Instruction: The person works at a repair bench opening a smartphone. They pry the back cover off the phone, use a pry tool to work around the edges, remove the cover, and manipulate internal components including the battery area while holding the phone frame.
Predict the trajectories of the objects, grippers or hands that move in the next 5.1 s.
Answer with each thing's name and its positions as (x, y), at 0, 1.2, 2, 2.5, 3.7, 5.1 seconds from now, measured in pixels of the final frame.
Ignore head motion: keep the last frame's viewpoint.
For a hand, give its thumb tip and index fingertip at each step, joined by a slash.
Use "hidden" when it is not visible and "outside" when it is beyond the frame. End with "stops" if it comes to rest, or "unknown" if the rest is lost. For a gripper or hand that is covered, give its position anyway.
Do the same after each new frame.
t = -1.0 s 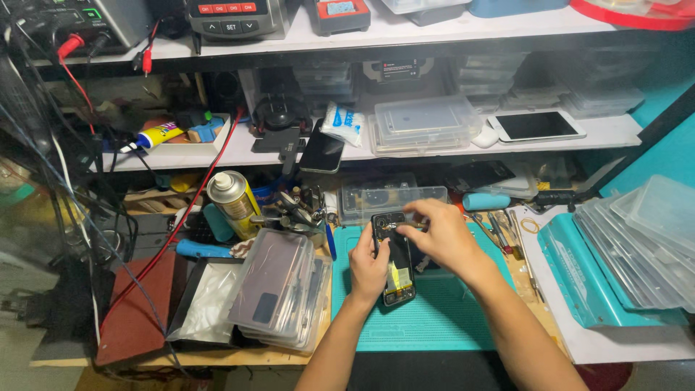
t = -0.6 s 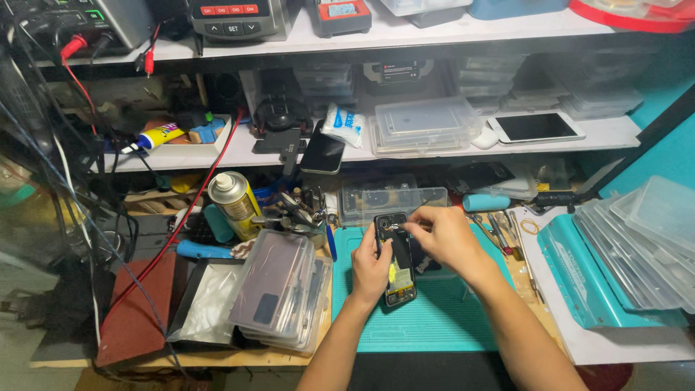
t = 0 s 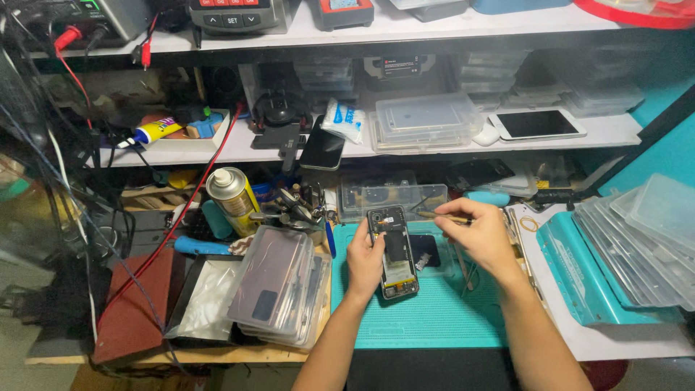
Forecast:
opened smartphone: (393, 253) (390, 245) (389, 245) (387, 244) (355, 241) (392, 231)
black inner cover with coil sheet: (393, 239) (389, 231) (387, 232) (386, 231) (431, 212) hidden
metal tweezers: (460, 264) (460, 264) (460, 264) (460, 247) (436, 214) (430, 222)
left hand: (384, 233)/(379, 211) (380, 224)/(383, 208) (378, 225)/(381, 210) (376, 225)/(377, 208) (343, 235)/(337, 209) (390, 237)/(402, 219)
right hand: (437, 221)/(437, 214) (459, 209)/(466, 215) (454, 265)/(473, 261) (457, 228)/(458, 225) (435, 219)/(444, 216) (415, 236)/(412, 229)

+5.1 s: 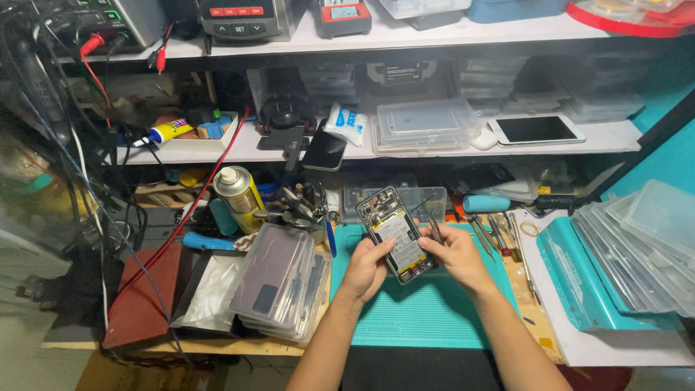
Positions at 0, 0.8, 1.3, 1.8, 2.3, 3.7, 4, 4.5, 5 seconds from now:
opened smartphone: (395, 235) (389, 244) (390, 244) (378, 232) (412, 241) (388, 236) (390, 238) (384, 221) (393, 231)
metal tweezers: (433, 226) (422, 227) (426, 228) (446, 226) (467, 251) (482, 237) stops
flat metal pry tool: (468, 282) (468, 282) (468, 282) (468, 282) (468, 282) (435, 237) (432, 237) (413, 242) (429, 244)
left hand: (393, 240)/(406, 223) (392, 243)/(408, 232) (390, 243)/(407, 230) (356, 216)/(388, 216) (405, 228)/(417, 227) (363, 227)/(395, 224) (373, 233)/(395, 235) (402, 252)/(384, 220) (410, 250)/(395, 211)
right hand: (418, 240)/(415, 233) (427, 234)/(423, 221) (429, 233)/(422, 225) (441, 230)/(443, 220) (454, 268)/(475, 263) (401, 236)/(400, 242) (399, 236)/(398, 243) (388, 250)/(394, 251) (411, 237)/(420, 243)

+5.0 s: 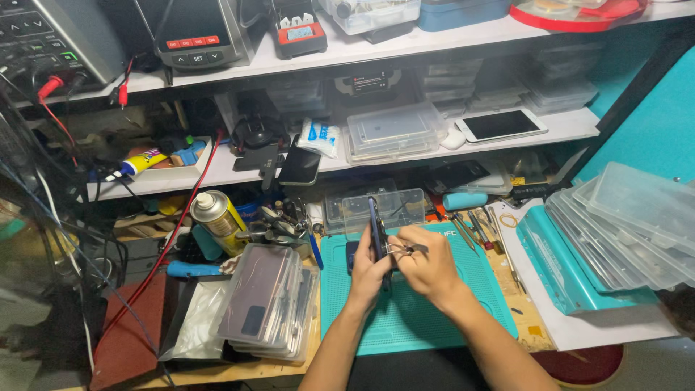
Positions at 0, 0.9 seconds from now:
left hand: (396, 255)/(378, 218) (397, 250)/(362, 207)

